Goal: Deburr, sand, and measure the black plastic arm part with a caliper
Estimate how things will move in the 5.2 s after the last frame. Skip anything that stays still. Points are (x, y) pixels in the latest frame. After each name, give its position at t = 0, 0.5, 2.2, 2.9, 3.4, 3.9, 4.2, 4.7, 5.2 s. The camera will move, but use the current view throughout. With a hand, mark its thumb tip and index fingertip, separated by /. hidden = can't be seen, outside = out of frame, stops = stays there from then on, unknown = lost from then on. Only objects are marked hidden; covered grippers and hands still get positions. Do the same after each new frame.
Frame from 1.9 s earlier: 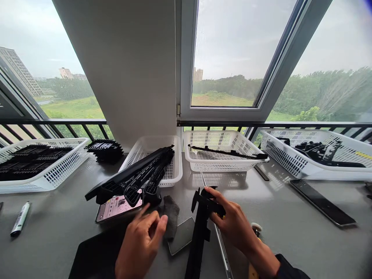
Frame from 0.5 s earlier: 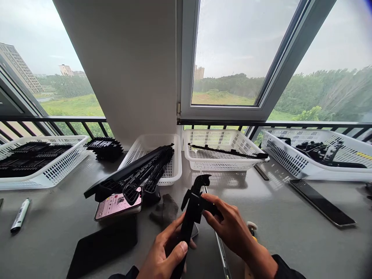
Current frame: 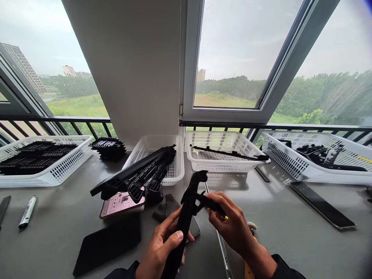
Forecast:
black plastic arm part: (183, 225) (181, 222) (196, 233) (196, 233) (196, 233) (196, 233) (196, 233) (188, 223) (188, 227)
black caliper: (208, 203) (210, 201) (208, 216) (207, 216) (208, 215) (207, 216) (206, 216) (210, 208) (208, 216)
left hand: (182, 229)/(185, 207) (178, 225)/(184, 205) (140, 206)/(134, 198) (139, 207)/(137, 195) (136, 211)/(131, 197) unknown
right hand: (212, 208)/(204, 199) (213, 208)/(208, 197) (204, 217)/(200, 204) (203, 218)/(199, 204) (203, 218)/(200, 203) (204, 217)/(199, 204) (205, 218)/(199, 202) (214, 213)/(211, 180) (215, 218)/(203, 186)

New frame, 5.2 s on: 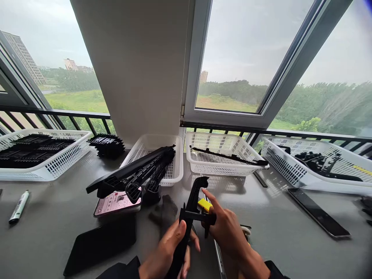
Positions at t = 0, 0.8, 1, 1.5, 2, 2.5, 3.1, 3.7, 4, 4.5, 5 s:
black plastic arm part: (184, 229) (177, 224) (176, 222) (174, 224) (171, 222) (174, 224) (171, 224) (175, 225) (176, 222) (175, 221) (174, 217)
black caliper: (205, 218) (201, 212) (204, 206) (203, 203) (204, 204) (206, 203) (208, 196) (208, 196) (209, 196) (208, 198) (204, 197)
left hand: (185, 217)/(199, 245) (173, 206)/(191, 247) (174, 204)/(192, 231) (179, 207)/(188, 235) (172, 200)/(186, 235) (170, 200)/(186, 236) (177, 202)/(184, 230) (179, 205)/(186, 234) (179, 205)/(186, 233) (180, 208)/(187, 235) (176, 205)/(185, 233)
right hand: (211, 220)/(201, 188) (206, 217)/(199, 191) (202, 212)/(200, 199) (208, 210)/(203, 202) (205, 207)/(202, 205) (206, 204)/(208, 211) (212, 202)/(213, 207) (214, 201)/(211, 203) (214, 201)/(208, 198) (209, 202)/(210, 206) (209, 201)/(203, 201)

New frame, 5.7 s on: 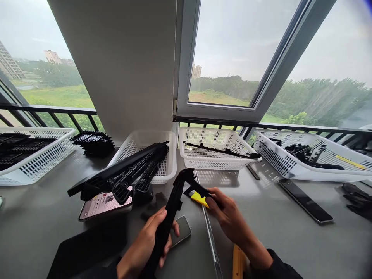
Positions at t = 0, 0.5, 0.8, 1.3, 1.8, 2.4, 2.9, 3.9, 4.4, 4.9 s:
black plastic arm part: (166, 221) (164, 222) (163, 223) (163, 223) (164, 223) (184, 222) (186, 207) (180, 200) stops
black caliper: (203, 191) (186, 212) (183, 214) (182, 214) (184, 207) (205, 182) (210, 191) (221, 202) (213, 207) (212, 206)
left hand: (170, 207)/(178, 231) (153, 203)/(177, 216) (155, 202)/(179, 218) (156, 202)/(175, 220) (157, 202)/(177, 216) (187, 241)/(192, 231) (196, 213)/(197, 213) (183, 203)/(183, 188) (167, 192)/(184, 187) (170, 193)/(186, 198)
right hand: (206, 200)/(201, 200) (198, 215)/(192, 214) (196, 217)/(191, 217) (195, 218)/(189, 218) (195, 218)/(185, 214) (209, 198)/(205, 195) (201, 200)/(202, 205) (209, 197)/(225, 213) (203, 203)/(217, 219) (200, 207)/(207, 216)

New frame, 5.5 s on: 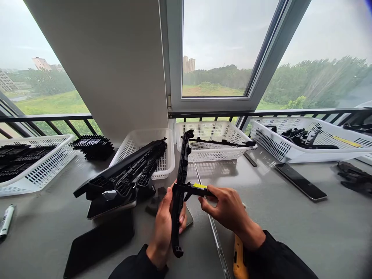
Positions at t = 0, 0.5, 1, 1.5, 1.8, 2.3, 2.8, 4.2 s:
black plastic arm part: (178, 193) (176, 191) (175, 191) (182, 189) (185, 191) (181, 198) (177, 205) (173, 207)
black caliper: (199, 190) (197, 190) (203, 184) (212, 179) (208, 179) stops
yellow utility knife: (202, 187) (202, 187) (202, 187) (202, 187) (205, 190) (226, 173) (216, 170) (206, 192)
left hand: (173, 185)/(183, 200) (172, 184)/(180, 194) (167, 185)/(182, 190) (188, 197)/(187, 198) (185, 196)/(186, 189) unknown
right hand: (201, 196)/(208, 202) (201, 193)/(198, 194) (206, 188)/(204, 190) (213, 182)/(212, 179) (202, 198)/(196, 188) (218, 172)/(209, 167) (211, 185)/(201, 174) (196, 195)/(206, 198)

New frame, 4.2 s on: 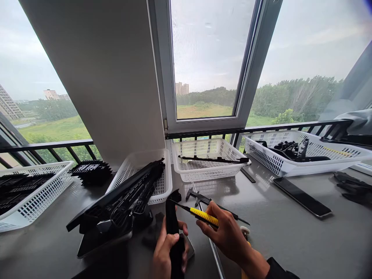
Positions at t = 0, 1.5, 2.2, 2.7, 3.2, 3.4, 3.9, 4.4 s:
black plastic arm part: (173, 236) (175, 242) (179, 233) (178, 230) (175, 231) (174, 230) (175, 230) (171, 227)
yellow utility knife: (203, 216) (203, 221) (207, 213) (209, 212) (208, 214) (209, 215) (220, 210) (205, 218)
left hand: (180, 228)/(173, 208) (169, 217)/(183, 230) (176, 222)/(178, 207) (174, 221)/(179, 209) (171, 220)/(175, 205) (170, 219)/(173, 204) (172, 220)/(179, 205) (167, 219)/(173, 206)
right hand: (197, 220)/(208, 223) (199, 224)/(210, 227) (202, 213)/(213, 219) (202, 212)/(212, 218) (203, 216)/(210, 220) (205, 216)/(211, 220) (212, 208)/(225, 219) (200, 218)/(206, 225)

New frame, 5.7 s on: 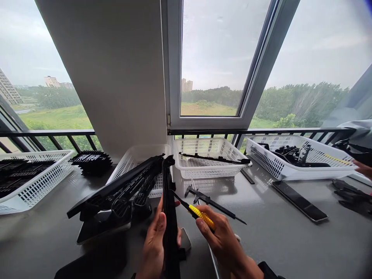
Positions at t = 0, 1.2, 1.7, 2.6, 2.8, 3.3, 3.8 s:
black plastic arm part: (170, 219) (174, 220) (168, 222) (173, 217) (175, 219) (177, 225) (169, 225)
yellow utility knife: (200, 215) (213, 211) (208, 217) (203, 219) (204, 221) (205, 218) (207, 225)
left hand: (163, 208)/(172, 198) (172, 212)/(181, 200) (166, 206)/(175, 196) (171, 213)/(170, 192) (174, 216)/(172, 192) (177, 220)/(178, 196) (160, 205)/(181, 203)
right hand: (196, 218)/(192, 216) (208, 213)/(206, 218) (203, 220)/(199, 224) (198, 221)/(197, 227) (198, 222)/(195, 227) (200, 218)/(200, 226) (203, 227)/(202, 233)

